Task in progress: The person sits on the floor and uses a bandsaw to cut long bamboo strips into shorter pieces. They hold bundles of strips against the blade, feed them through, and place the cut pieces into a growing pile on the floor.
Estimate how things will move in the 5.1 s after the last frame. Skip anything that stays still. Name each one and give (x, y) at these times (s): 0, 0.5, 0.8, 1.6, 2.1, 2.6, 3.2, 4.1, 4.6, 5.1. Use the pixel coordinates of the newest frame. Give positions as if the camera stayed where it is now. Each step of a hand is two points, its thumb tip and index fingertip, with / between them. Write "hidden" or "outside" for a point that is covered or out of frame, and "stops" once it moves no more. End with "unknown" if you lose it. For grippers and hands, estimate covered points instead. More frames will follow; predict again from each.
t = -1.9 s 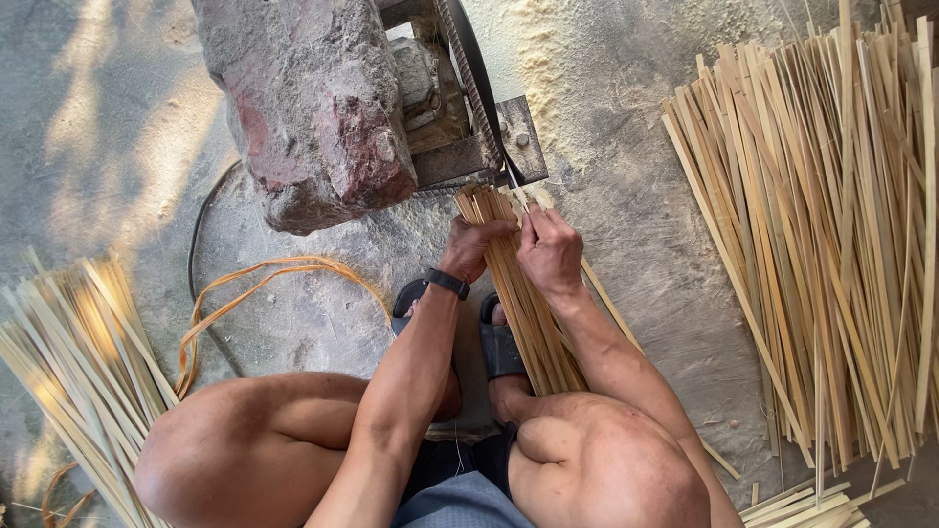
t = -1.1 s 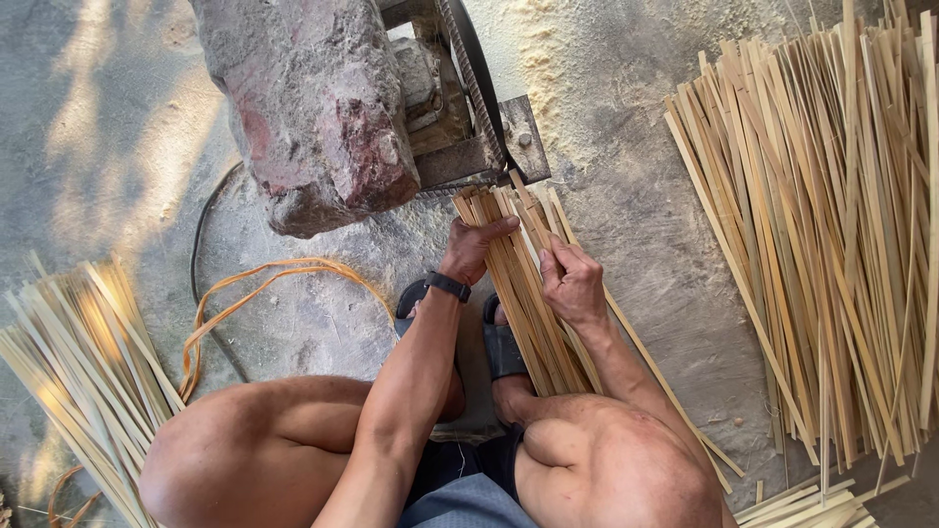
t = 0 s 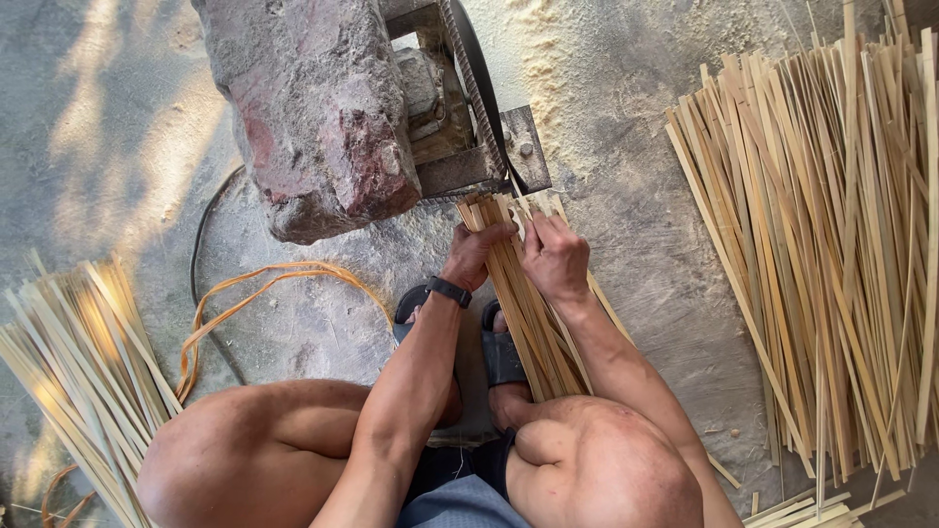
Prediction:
right hand: (530, 225)/(532, 216) (546, 273)/(543, 268) (533, 231)/(532, 221) (545, 259)/(543, 247) (547, 253)/(545, 254) (536, 295)/(546, 280) (534, 232)/(532, 222) (545, 252)/(542, 243) (548, 253)/(544, 263) (534, 236)/(534, 225)

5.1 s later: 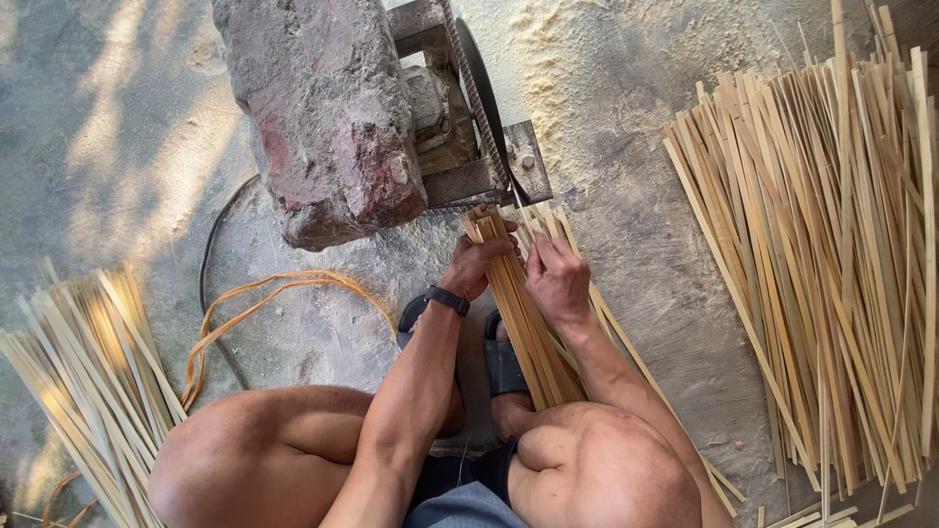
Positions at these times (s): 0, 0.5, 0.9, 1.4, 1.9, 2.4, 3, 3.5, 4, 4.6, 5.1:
left hand: (510, 244)/(513, 227) (518, 245)/(513, 227) (515, 242)/(509, 227) (510, 246)/(509, 231) (521, 239)/(516, 233) (512, 252)/(512, 235) (521, 250)/(516, 240) (502, 235)/(506, 239) (509, 243)/(510, 233) (527, 235)/(523, 231) (513, 239)/(512, 234)
right hand: (534, 247)/(534, 236) (540, 297)/(548, 275) (549, 290)/(549, 283) (531, 237)/(526, 243) (543, 293)/(546, 280) (528, 233)/(529, 221) (535, 300)/(538, 288) (565, 294)/(562, 280) (532, 241)/(531, 232) (548, 283)/(550, 258) (535, 241)/(533, 224)

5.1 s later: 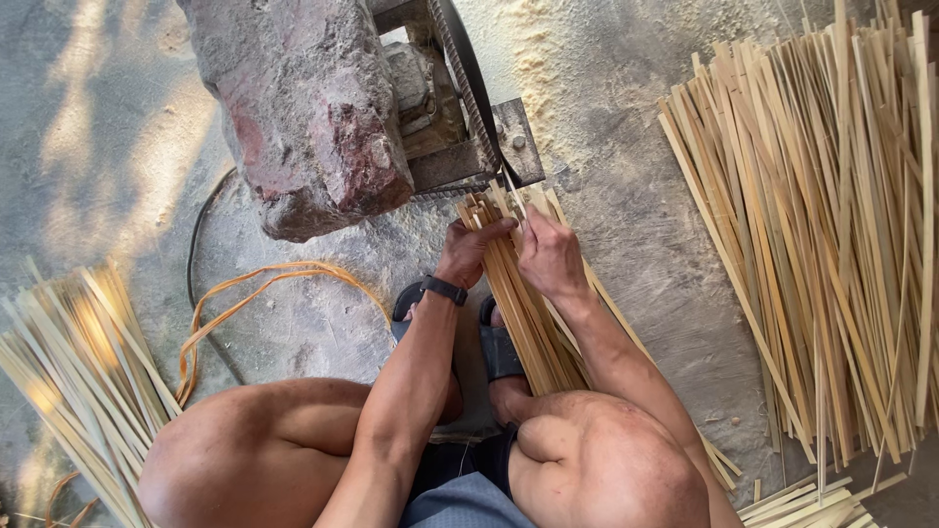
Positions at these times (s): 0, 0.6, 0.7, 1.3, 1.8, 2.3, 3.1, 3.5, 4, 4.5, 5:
left hand: (508, 223)/(507, 218) (512, 230)/(511, 214) (513, 228)/(510, 221) (516, 224)/(515, 218) (511, 221)/(510, 215) (511, 242)/(511, 212) (516, 245)/(513, 236) (509, 231)/(507, 230) (506, 222)/(505, 215) (506, 232)/(511, 216) (517, 228)/(511, 221)
right hand: (531, 225)/(529, 207) (530, 226)/(531, 210) (526, 216)/(527, 202) (549, 256)/(548, 236) (545, 248)/(545, 231) (530, 221)/(530, 210) (535, 283)/(538, 270) (545, 264)/(543, 245) (523, 216)/(523, 207) (538, 239)/(538, 226) (540, 281)/(546, 262)

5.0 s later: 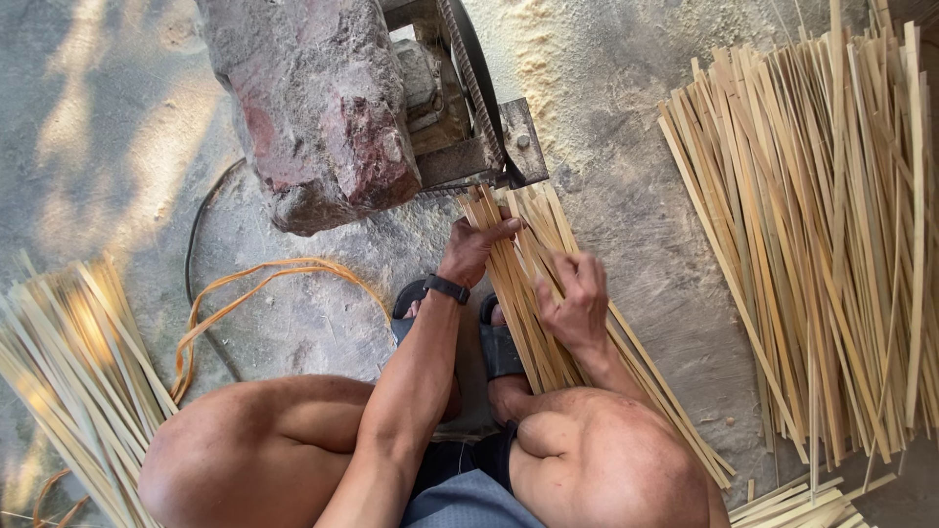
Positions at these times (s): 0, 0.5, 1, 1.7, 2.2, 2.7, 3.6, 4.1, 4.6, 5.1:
right hand: (540, 278)/(546, 258) (526, 214)/(525, 199) (547, 258)/(547, 242) (539, 273)/(540, 255) (542, 248)/(544, 234) (534, 214)/(534, 208) (530, 224)/(531, 209) (558, 264)/(558, 253) (539, 237)/(538, 232) (546, 247)/(546, 234)

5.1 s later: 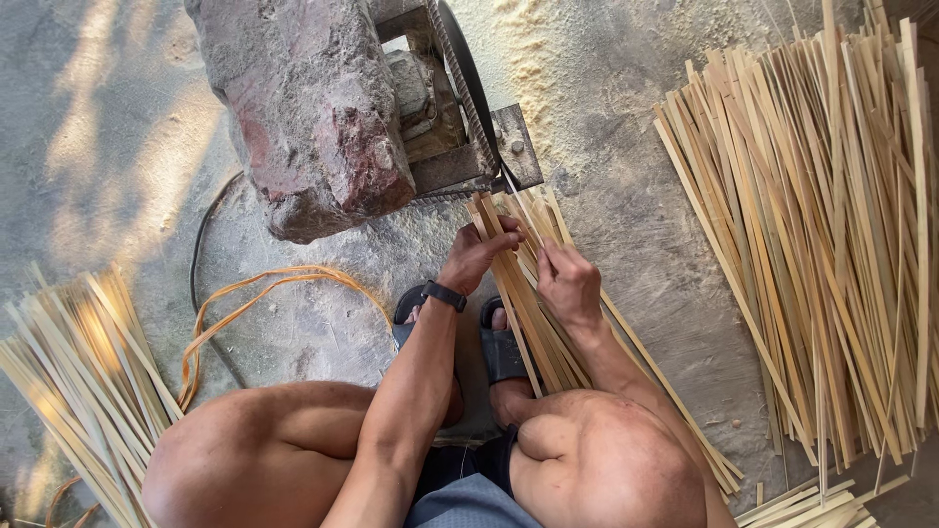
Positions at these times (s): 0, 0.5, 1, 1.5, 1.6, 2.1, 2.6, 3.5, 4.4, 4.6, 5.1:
left hand: (515, 238)/(514, 225) (517, 235)/(512, 230) (511, 249)/(515, 227) (521, 241)/(517, 228) (512, 241)/(516, 226) (510, 238)/(511, 227) (509, 221)/(510, 219) (513, 230)/(510, 226) (515, 227)/(510, 224) (529, 224)/(523, 229) (512, 235)/(510, 225)
right hand: (541, 252)/(542, 239) (544, 257)/(554, 239) (526, 226)/(525, 213) (532, 282)/(536, 269) (542, 280)/(543, 270) (551, 262)/(551, 243) (526, 227)/(528, 213) (545, 254)/(546, 239) (541, 251)/(542, 231) (543, 282)/(546, 261) (527, 234)/(529, 219)

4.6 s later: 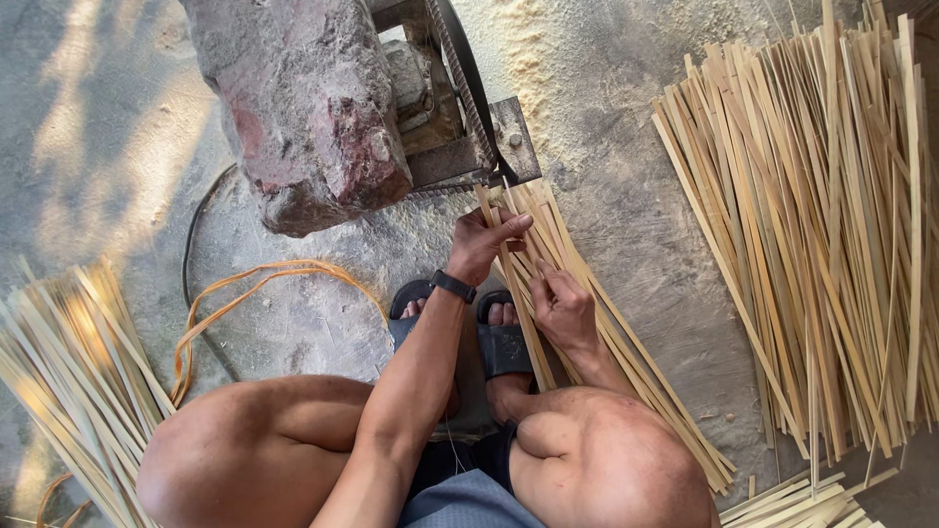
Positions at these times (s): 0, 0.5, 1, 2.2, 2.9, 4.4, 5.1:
bundle of bamboo strips: (606, 321) (606, 321) (606, 321) (606, 321) (606, 321) (578, 306) (664, 262)
left hand: (525, 220)/(519, 224) (507, 231)/(506, 221) (517, 223)/(513, 219) (513, 241)/(515, 222) (518, 216)/(518, 208) (567, 264)/(543, 262) (653, 324)/(638, 240)
right hand: (539, 278)/(542, 256) (523, 229)/(524, 214) (542, 260)/(541, 245) (531, 234)/(530, 220) (541, 265)/(542, 251) (578, 353)/(604, 315) (639, 284)/(638, 253)

